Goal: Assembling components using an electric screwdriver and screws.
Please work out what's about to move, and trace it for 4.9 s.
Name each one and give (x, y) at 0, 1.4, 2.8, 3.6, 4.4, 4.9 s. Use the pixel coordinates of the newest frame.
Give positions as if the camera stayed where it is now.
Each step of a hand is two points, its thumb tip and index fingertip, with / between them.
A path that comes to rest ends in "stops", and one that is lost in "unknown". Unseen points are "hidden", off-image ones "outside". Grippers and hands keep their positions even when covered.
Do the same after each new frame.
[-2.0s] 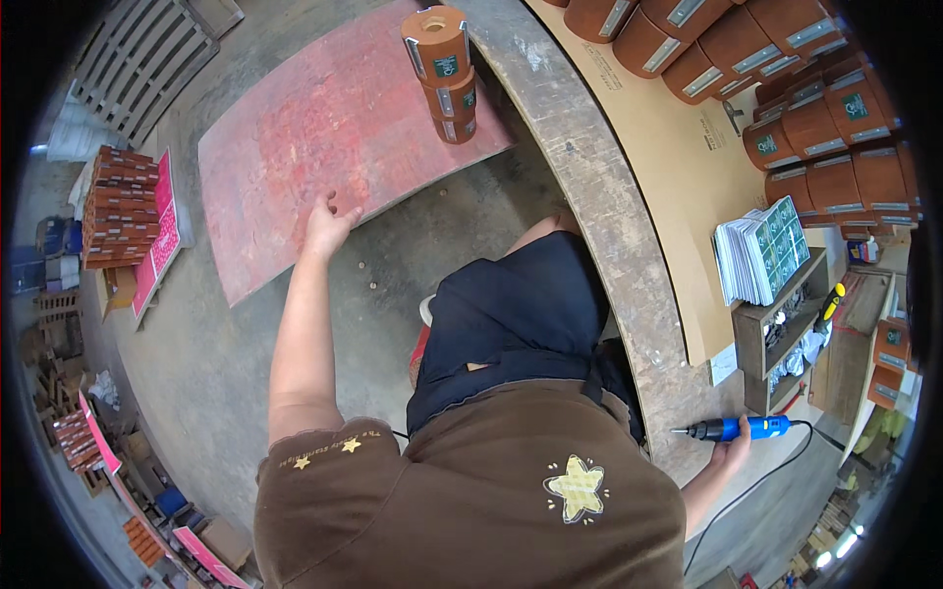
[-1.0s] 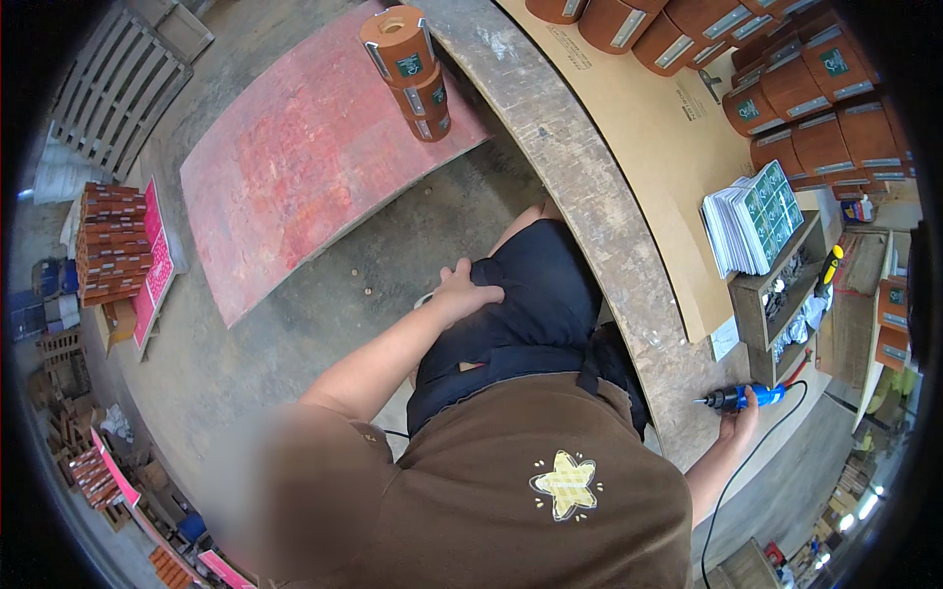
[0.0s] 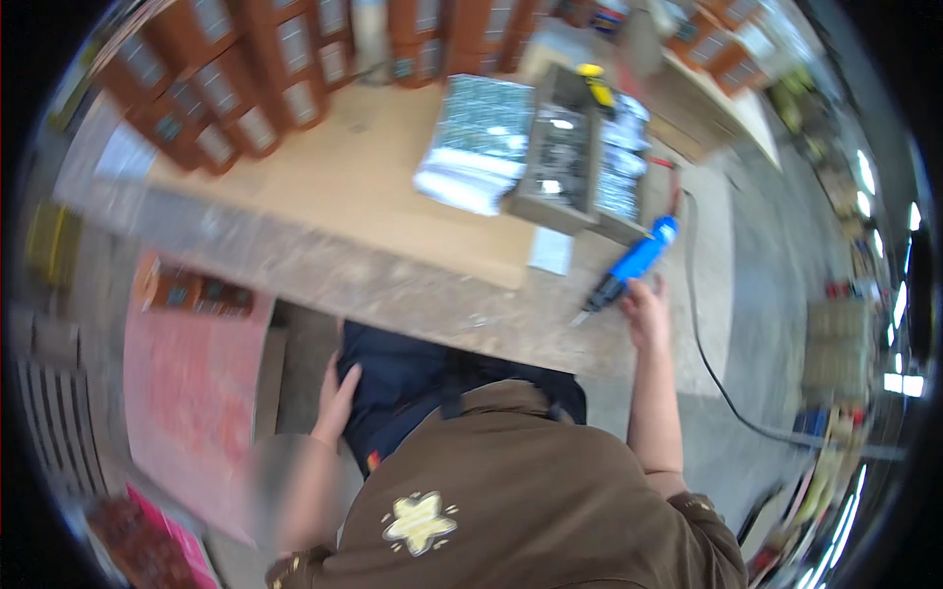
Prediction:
left hand: (357, 369)/(336, 350) (497, 404)/(504, 392) (455, 435)/(440, 435) (553, 426)/(564, 401) (551, 396)/(559, 380) (508, 377)/(516, 355)
right hand: (633, 282)/(653, 271) (539, 538)/(531, 517) (471, 392)/(474, 374) (619, 457)/(608, 459) (620, 467)/(609, 467) (623, 440)/(620, 434)

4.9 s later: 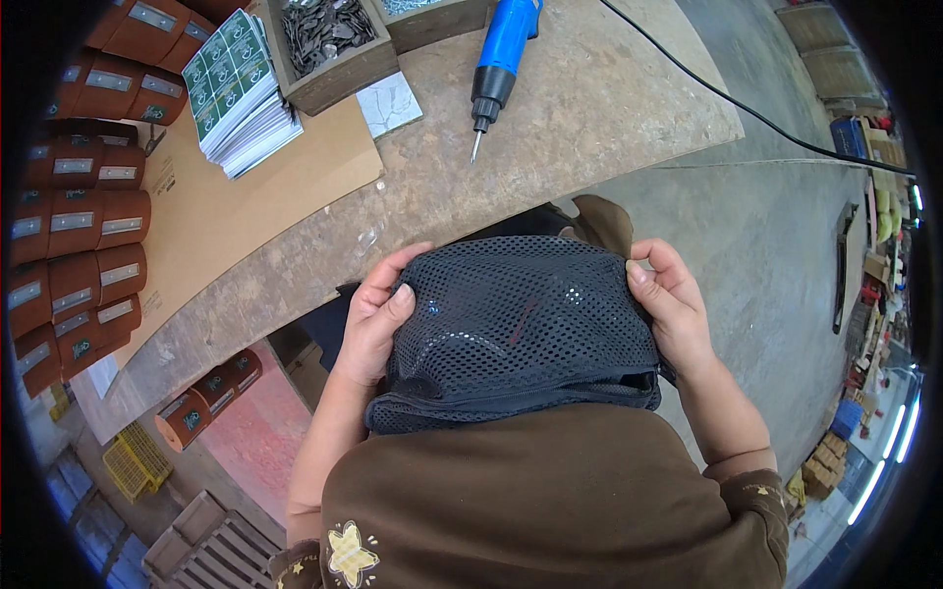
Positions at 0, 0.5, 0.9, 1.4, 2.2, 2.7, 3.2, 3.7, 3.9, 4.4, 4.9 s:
left hand: (413, 288)/(426, 246) (420, 303)/(433, 250) (424, 310)/(437, 255) (422, 312)/(434, 256) (444, 333)/(457, 250) (474, 360)/(461, 250) (386, 412)/(382, 381) (384, 373)/(386, 369) (378, 368)/(380, 362) (368, 354)/(367, 347) (424, 314)/(422, 313)
right hand: (632, 265)/(625, 256) (660, 281)/(646, 247) (661, 293)/(650, 253) (654, 291)/(649, 248) (669, 305)/(668, 245) (651, 343)/(661, 240) (642, 301)/(634, 275) (473, 370)/(459, 334) (420, 384)/(397, 348) (417, 380)/(404, 358) (577, 338)/(568, 324)

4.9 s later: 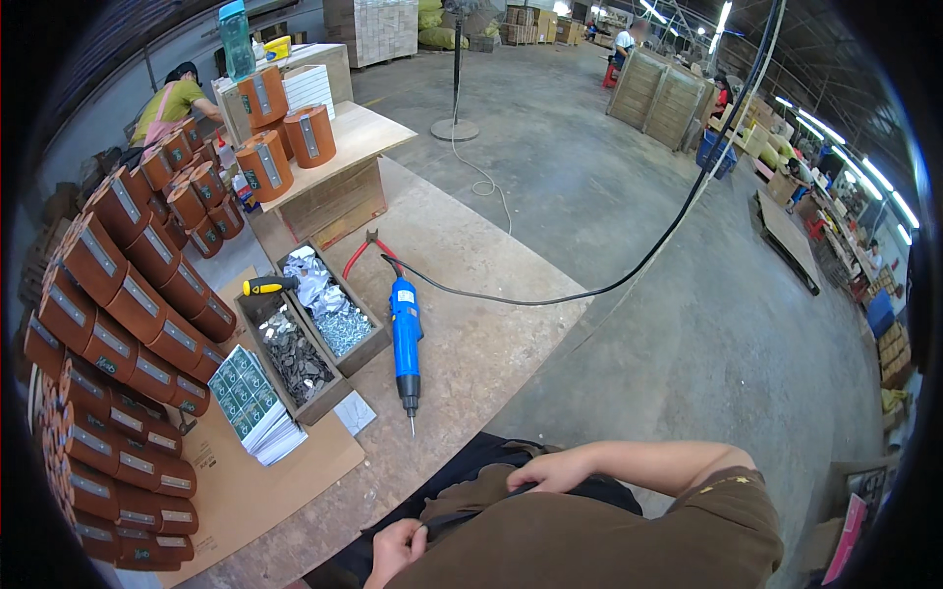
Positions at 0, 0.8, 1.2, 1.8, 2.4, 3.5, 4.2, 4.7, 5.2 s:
blue electric screwdriver: (405, 340) (405, 340) (405, 340) (434, 321) (443, 309) (465, 325) (463, 329) stops
brown cylinder with metal strips: outside outside outside outside outside (233, 587) (389, 441) stops
left hand: (422, 531)/(421, 531) (416, 531)/(413, 521) (379, 587)/(378, 585) (355, 558)/(356, 555) outside outside (411, 463)/(383, 443) (341, 338)/(343, 333) (346, 334)/(345, 331)
right hand: (519, 505)/(515, 501) (614, 509)/(602, 515) (481, 460)/(481, 455) (413, 323)/(422, 282) (423, 313)/(432, 307) (462, 322)/(437, 310) (460, 327)/(435, 315) stops

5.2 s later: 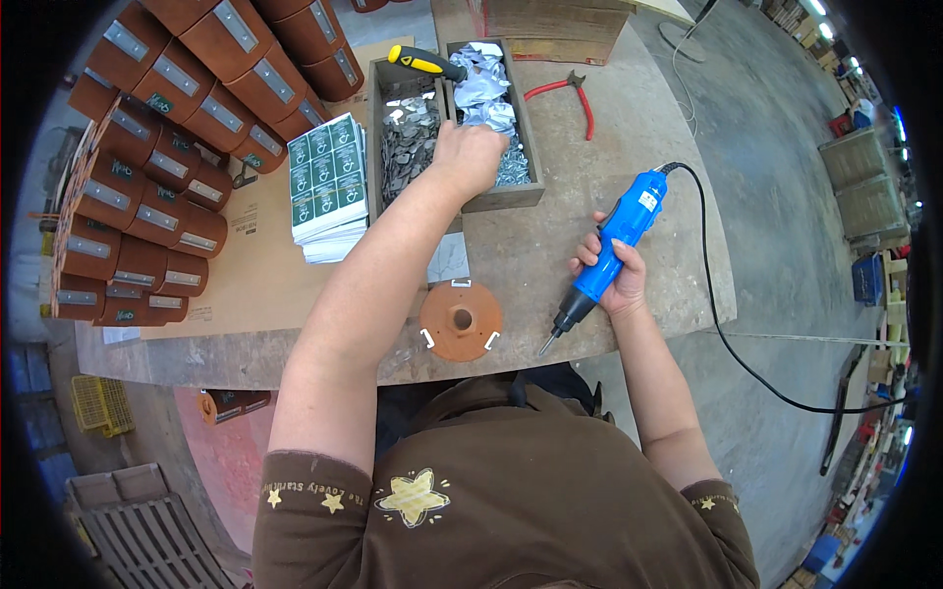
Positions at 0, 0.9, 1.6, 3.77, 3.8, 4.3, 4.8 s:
blue electric screwdriver: (614, 247) (672, 280) (571, 462) (727, 347) (728, 344) (715, 360) (743, 358)
small silver screw: hidden (421, 376) (455, 390) hidden hidden hidden hidden
left hand: (490, 163)/(490, 158) (409, 376)/(415, 363) (437, 383)/(454, 389) (433, 397)/(435, 385) (434, 397)/(436, 386) (428, 380)/(427, 379) (433, 386)/(429, 367)
right hand: (618, 243)/(597, 214) (705, 274)/(681, 185) (636, 484)/(726, 312) (660, 448)/(696, 302) (657, 452)/(692, 304) (625, 477)/(667, 337) (661, 447)/(699, 310)

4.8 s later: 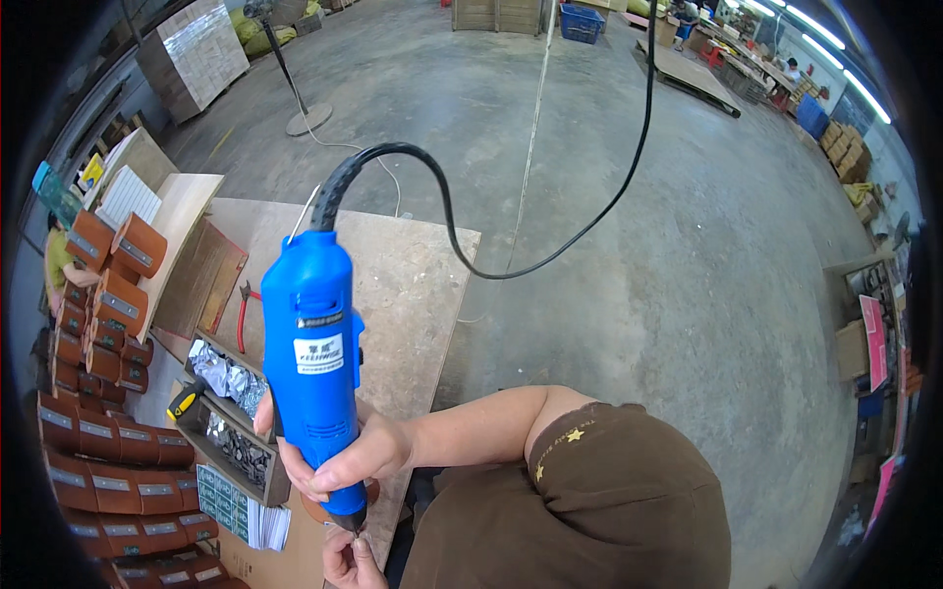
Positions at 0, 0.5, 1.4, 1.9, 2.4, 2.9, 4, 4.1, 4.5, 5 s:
blue electric screwdriver: (317, 380) (341, 391) (344, 385) (336, 367) (347, 361) (352, 368) (333, 408) (333, 411) (330, 415) (291, 473)
brown cylinder with metal strips: (342, 498) (336, 492) (327, 500) stops
small silver screw: hidden (311, 513) (343, 498) (341, 486) (345, 478) (351, 483) (353, 505) (353, 505) (351, 510) (316, 540)
left hand: (356, 541)/(347, 535) (377, 500)/(334, 501) (340, 522)/(329, 514) (341, 521)/(317, 505) (260, 477)/(256, 470) (252, 477)/(254, 470) (367, 516)/(337, 505) (369, 514)/(338, 502) (377, 507)/(350, 504) (377, 511)/(353, 504)
right hand: (324, 487)/(257, 419) (375, 402)/(286, 310) (360, 388)/(286, 307) (349, 364)/(282, 294) (363, 357)/(290, 287) (367, 364)/(292, 292) (339, 405)/(262, 341) (339, 407)/(262, 346) (337, 413)/(260, 349) (284, 486)/(225, 402)

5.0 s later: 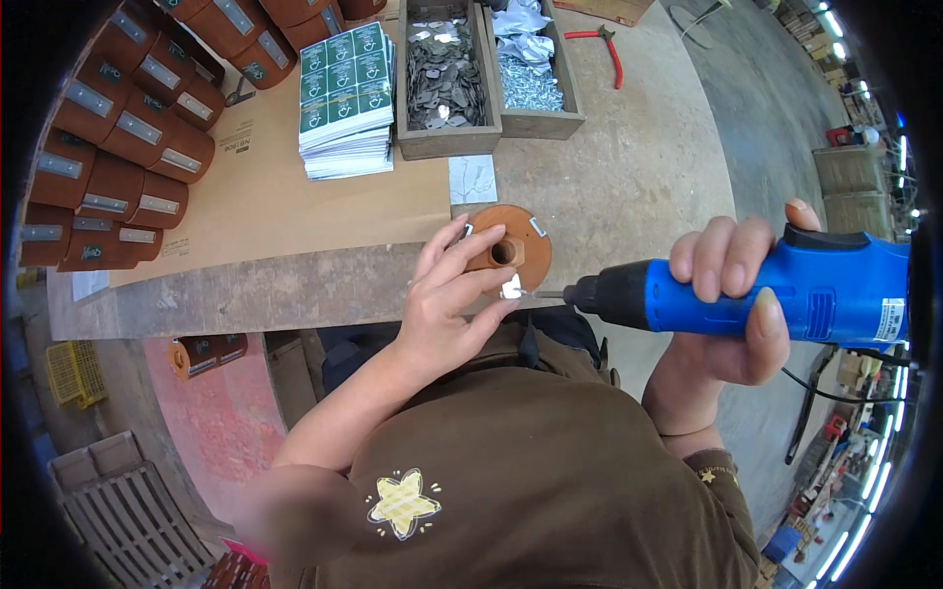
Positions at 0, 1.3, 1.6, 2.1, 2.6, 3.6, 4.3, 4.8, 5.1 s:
blue electric screwdriver: (751, 293) (724, 283) (714, 281) (697, 313) (700, 306) (676, 291) (633, 284) (709, 237) (757, 242)
small silver screw: (528, 293) (496, 283) (491, 281) hidden hidden hidden hidden hidden hidden
left hand: (502, 304)/(508, 275) (500, 306)/(512, 275) (505, 307)/(508, 276) (512, 289)/(508, 278) (508, 289)/(510, 276) (521, 307)/(513, 277) stops
right hand: (775, 313)/(800, 177) (674, 309)/(730, 131) (659, 310)/(720, 124) (608, 340)/(706, 167) (607, 324)/(696, 194) (584, 312)/(664, 173) (561, 322)/(630, 181) (695, 253)/(721, 122) (767, 248)/(786, 154)

